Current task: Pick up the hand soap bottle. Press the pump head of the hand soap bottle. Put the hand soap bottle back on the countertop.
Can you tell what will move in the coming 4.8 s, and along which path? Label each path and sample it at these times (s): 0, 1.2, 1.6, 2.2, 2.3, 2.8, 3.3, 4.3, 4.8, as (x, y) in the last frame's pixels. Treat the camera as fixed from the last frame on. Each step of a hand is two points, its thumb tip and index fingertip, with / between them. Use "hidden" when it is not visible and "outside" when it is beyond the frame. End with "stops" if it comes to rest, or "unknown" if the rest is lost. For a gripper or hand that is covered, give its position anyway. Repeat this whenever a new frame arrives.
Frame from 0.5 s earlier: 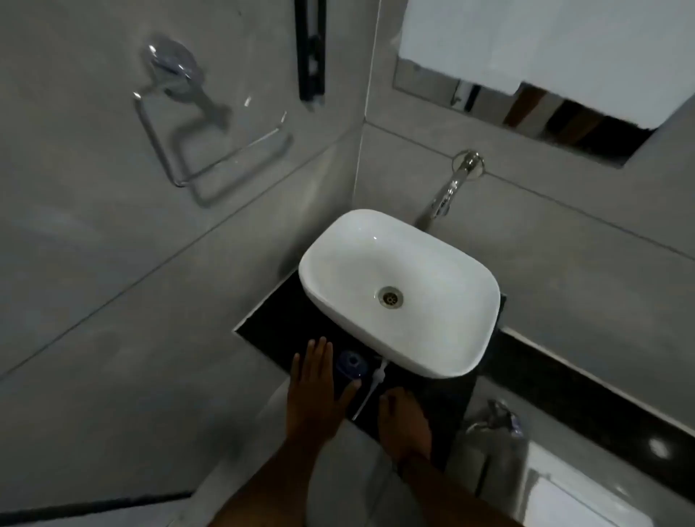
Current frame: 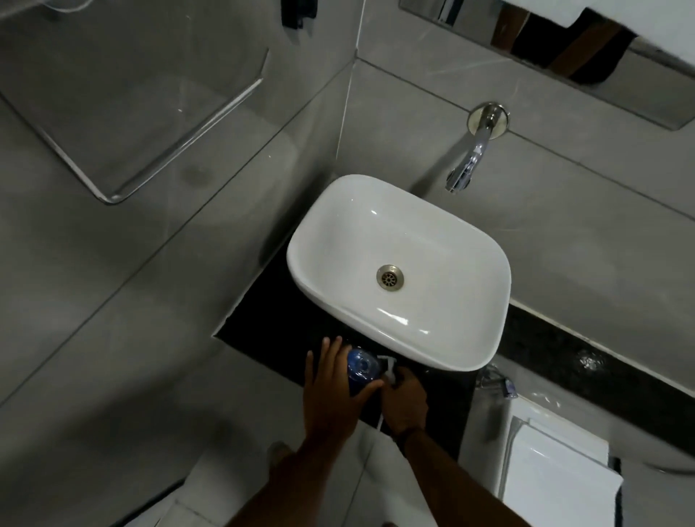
white soap pump head with tube: (389, 373) (360, 361) (363, 364) (364, 363) (364, 362) (368, 363) (369, 363) (366, 365) (356, 359)
left hand: (382, 379)/(348, 347) (369, 375)/(347, 350) (368, 376)/(347, 351) (359, 372)/(346, 352) (361, 375)/(346, 353) (367, 374)/(347, 351) (355, 377)/(346, 352) (372, 375)/(347, 351) (364, 372)/(338, 340)
right hand: (385, 377)/(385, 375) (357, 370)/(362, 349) (358, 371)/(361, 351) (353, 383)/(377, 386) (344, 391)/(369, 364) (356, 378)/(363, 356) (343, 363)/(363, 364) (370, 384)/(362, 380) (367, 367)/(360, 358)

